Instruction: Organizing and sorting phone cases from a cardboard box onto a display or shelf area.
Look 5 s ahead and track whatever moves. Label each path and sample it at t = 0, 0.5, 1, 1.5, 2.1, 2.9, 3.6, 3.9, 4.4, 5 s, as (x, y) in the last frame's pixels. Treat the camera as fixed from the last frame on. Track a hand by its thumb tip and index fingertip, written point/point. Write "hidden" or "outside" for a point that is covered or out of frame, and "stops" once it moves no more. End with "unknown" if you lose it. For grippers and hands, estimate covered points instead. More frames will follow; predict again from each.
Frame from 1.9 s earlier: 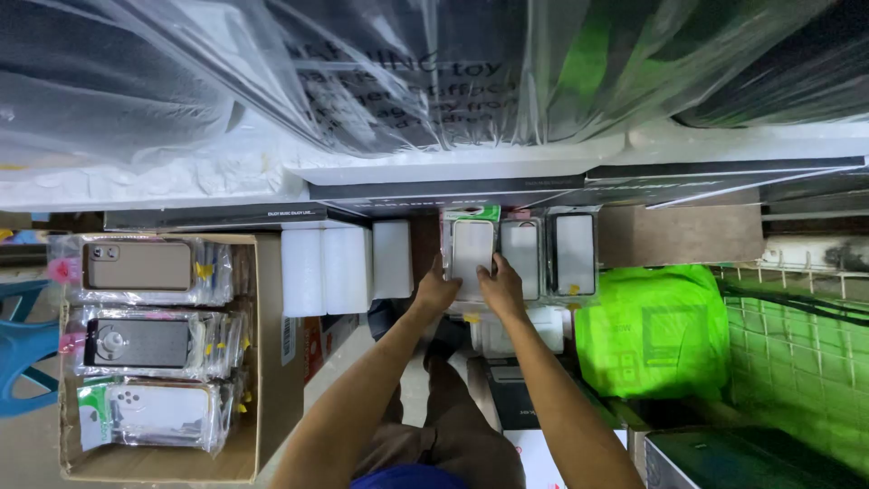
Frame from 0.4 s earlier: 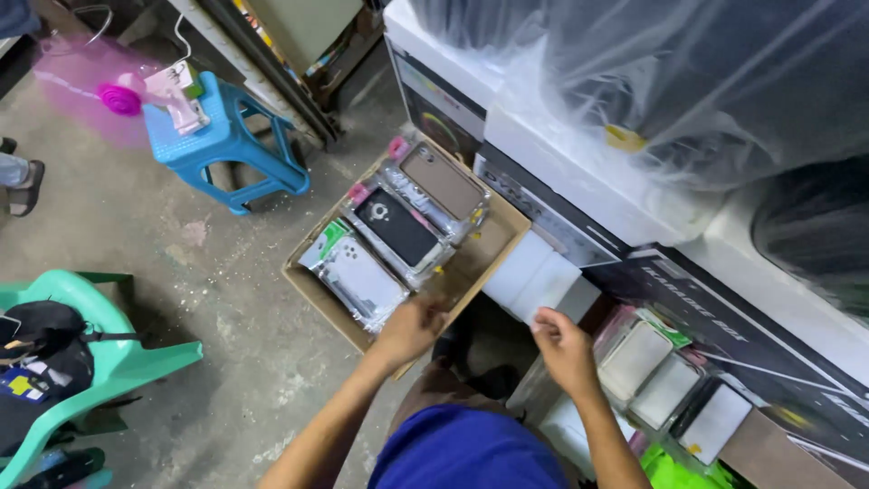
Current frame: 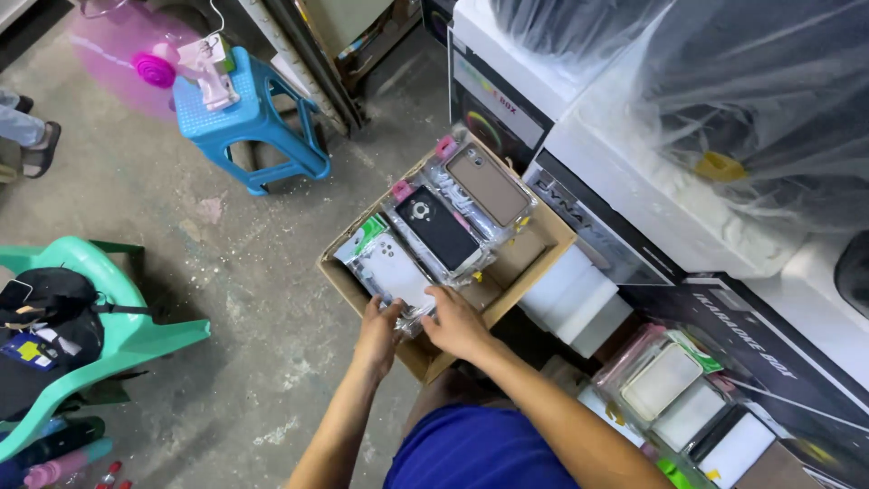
white phone case in green-topped bag: (395, 273) (386, 276) (390, 278) (446, 283) (518, 288) (490, 316) (553, 316) (587, 312) (590, 318) (553, 311)
white foam sheet: (580, 303) (580, 303) (580, 303) (580, 303) (580, 303) (589, 301) (651, 340) (620, 346) (632, 356) (634, 349)
left hand: (397, 301)/(384, 293) (391, 302)/(390, 296) (360, 300)/(368, 300) (410, 272)/(445, 265) (510, 286)/(527, 270) (486, 318)/(497, 297) (553, 314)/(567, 300) (607, 329)/(626, 318) (615, 342)/(635, 334) (558, 311)/(570, 298)
right hand: (422, 317)/(426, 290) (406, 310)/(414, 270) (413, 291)/(419, 278) (473, 307)/(473, 297) (563, 325)/(581, 313) (580, 322)/(582, 331) (643, 378)/(651, 376) (634, 392)/(639, 385) (632, 394)/(635, 391) (627, 384)/(633, 378)

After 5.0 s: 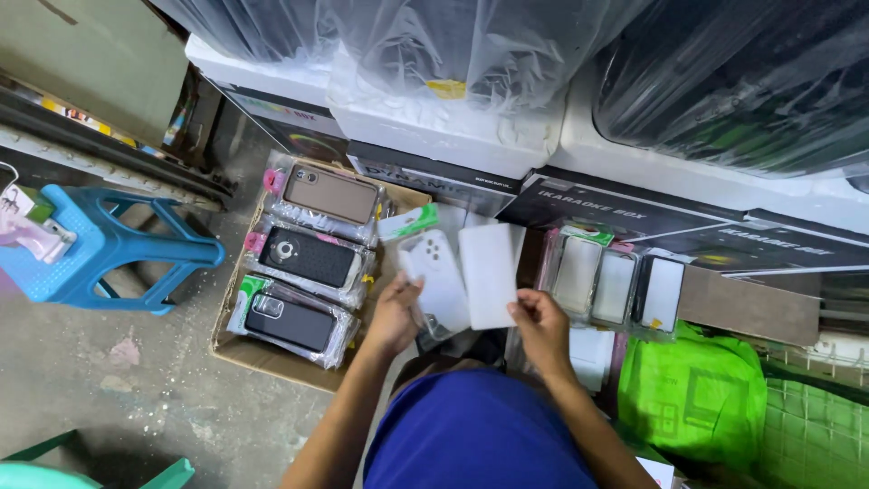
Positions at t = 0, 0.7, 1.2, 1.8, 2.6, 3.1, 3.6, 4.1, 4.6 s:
white phone case in green-topped bag: (434, 280) (378, 276) (369, 283) (379, 281) (392, 280) (444, 274) (465, 262) (488, 270) (501, 279)
white foam sheet: (489, 276) (464, 256) (465, 243) (465, 243) (465, 243) hidden hidden hidden hidden
white foam sheet: (496, 251) (496, 251) (496, 251) (499, 246) (489, 251) (494, 261) (475, 269) (496, 273) (508, 284)
left hand: (419, 281)/(426, 264) (361, 278)/(367, 261) (351, 287)/(356, 266) (362, 280)/(368, 263) (377, 282)/(381, 265) (431, 274)/(441, 258) (457, 271)/(467, 253) (476, 277)/(493, 257) (489, 291)/(506, 268)
right hand: (507, 305)/(512, 297) (473, 285)/(478, 279) (468, 263)/(479, 254) (468, 267)/(486, 259) (494, 272)/(501, 267) (517, 287)/(518, 275) (493, 292)/(502, 285) (519, 275)/(515, 272) (516, 273)/(519, 275)

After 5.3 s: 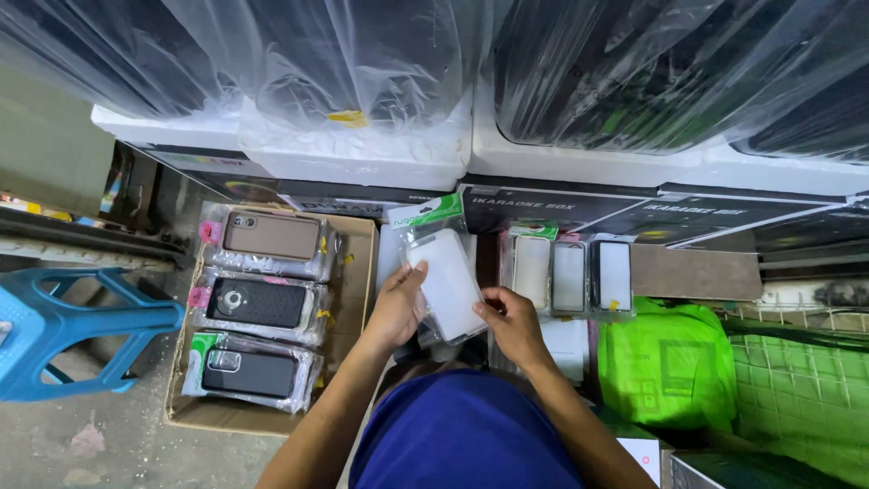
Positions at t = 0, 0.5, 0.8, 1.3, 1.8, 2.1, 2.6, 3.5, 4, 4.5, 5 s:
white phone case in green-topped bag: (443, 278) (444, 292) (449, 286) (428, 278) (433, 271) (450, 274) (453, 267) (495, 269) (505, 272) (522, 278) (544, 296)
white foam sheet: (447, 285) (446, 299) (450, 291) (431, 279) (436, 273) (451, 278) (455, 271) (495, 273) (506, 275) (522, 283) (545, 301)
left hand: (422, 264)/(436, 259) (419, 273)/(433, 274) (443, 296)/(450, 279) (415, 276)/(428, 266) (424, 271)/(431, 257) (445, 280)/(450, 261) (442, 270)/(452, 255) (490, 261)/(503, 248) (507, 267)/(518, 260) (531, 271)/(541, 266) (560, 291)/(559, 289)
right hand: (474, 305)/(475, 299) (471, 323)/(472, 316) (474, 316)/(474, 309) (470, 334)/(473, 325) (489, 346)/(486, 343) (487, 324)/(489, 325) (497, 327)/(494, 327) (520, 327)/(528, 313) (532, 327)/(540, 313) (549, 334)/(555, 322) (585, 345)/(597, 332)

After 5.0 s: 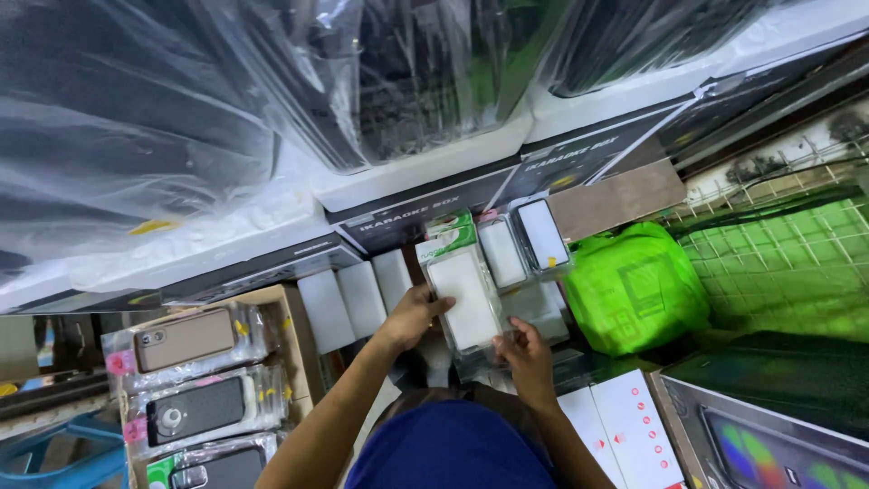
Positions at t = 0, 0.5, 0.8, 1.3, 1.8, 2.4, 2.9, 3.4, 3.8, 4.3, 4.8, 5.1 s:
white phone case in green-topped bag: (463, 295) (496, 285) (510, 241) (502, 235) (506, 243) (507, 239) (504, 247) stops
black phone case in green-topped bag: (217, 473) (217, 473) (217, 473) (217, 473) (217, 473) (217, 473) (217, 473) (217, 473) (217, 473) (239, 467) (239, 473) (251, 477)
white foam sheet: (466, 300) (499, 290) (510, 243) (502, 236) (507, 244) (507, 240) (504, 248) stops
left hand: (454, 298)/(456, 294) (491, 287)/(486, 283) (505, 234)/(500, 230) (500, 226)/(490, 225) (494, 229)/(485, 217) (521, 269)/(522, 247) (507, 279)/(499, 251) (396, 368)/(382, 343) (260, 435)/(257, 424) (256, 487)/outside (262, 485)/(255, 483) (266, 488)/(265, 485)
right hand: (498, 338)/(508, 319) (530, 314)/(533, 311) (537, 265)/(541, 259) (531, 257)/(534, 249) (531, 264)/(533, 258) (534, 263)/(540, 258) (539, 303)/(542, 296) (443, 323)/(445, 316) (333, 360)/(331, 353) (265, 480)/(258, 464) (261, 480)/(249, 466) (254, 479)/(246, 467)

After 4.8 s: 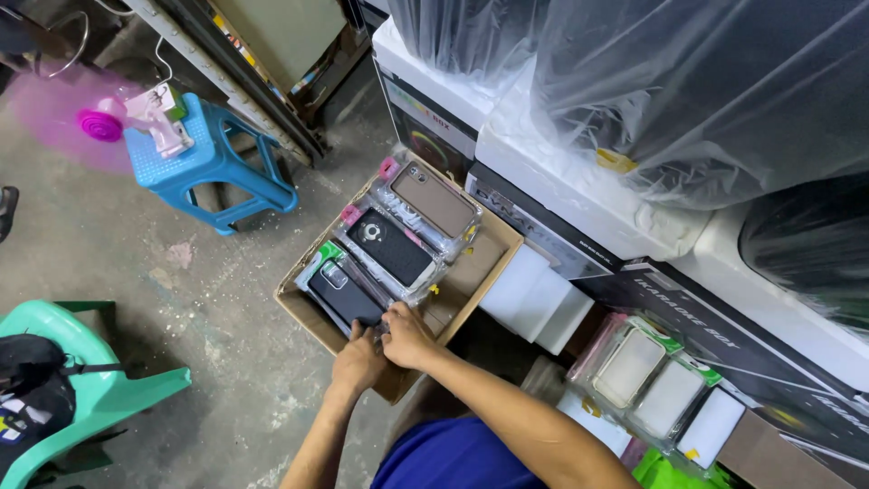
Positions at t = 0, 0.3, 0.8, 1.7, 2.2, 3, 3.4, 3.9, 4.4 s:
black phone case in green-topped bag: (345, 296) (350, 309) (353, 318) (383, 331) (437, 319) (528, 337) (522, 331) (519, 331) (532, 335)
left hand: (385, 342)/(375, 331) (395, 353)/(388, 346) (385, 360)/(386, 348) (363, 322)/(370, 316) (423, 322)/(436, 309) (549, 323)/(566, 332) (547, 321)/(565, 315) (544, 328)/(559, 313) (556, 330)/(567, 316)
right hand: (383, 336)/(384, 316) (381, 330)/(383, 315) (376, 324)/(379, 312) (400, 337)/(396, 313) (456, 327)/(449, 304) (582, 359)/(576, 350) (541, 332)/(554, 327) (547, 327)/(567, 328) (562, 333)/(572, 336)

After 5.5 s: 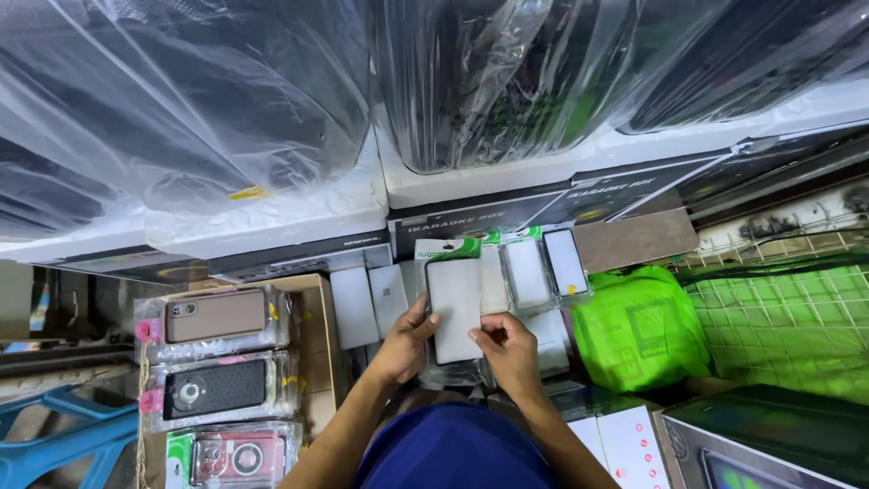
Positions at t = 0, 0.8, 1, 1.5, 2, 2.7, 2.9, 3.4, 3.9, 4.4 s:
black phone case in green-topped bag: (454, 307) (472, 323) (480, 332) (485, 333) (475, 316) (482, 309) (483, 310) (475, 315) (472, 325) (478, 332)
white foam sheet: (456, 310) (473, 325) (483, 337) (485, 336) (472, 318) (480, 308) (481, 310) (473, 315) (471, 326) (477, 335)
left hand: (437, 315)/(440, 289) (464, 332)/(469, 301) (473, 348)/(476, 314) (479, 344)/(482, 311) (465, 318)/(468, 291) (475, 344)/(472, 299) (473, 342)/(468, 296) (473, 332)/(470, 292) (455, 308)/(458, 292) (460, 295)/(456, 293)
right hand: (473, 331)/(482, 322) (489, 332)/(494, 322) (502, 312)/(507, 306) (505, 298)/(507, 292) (494, 365)/(493, 347) (501, 349)/(501, 340) (499, 353)/(498, 344) (495, 357)/(494, 346) (498, 362)/(499, 355) (498, 365)/(502, 357)

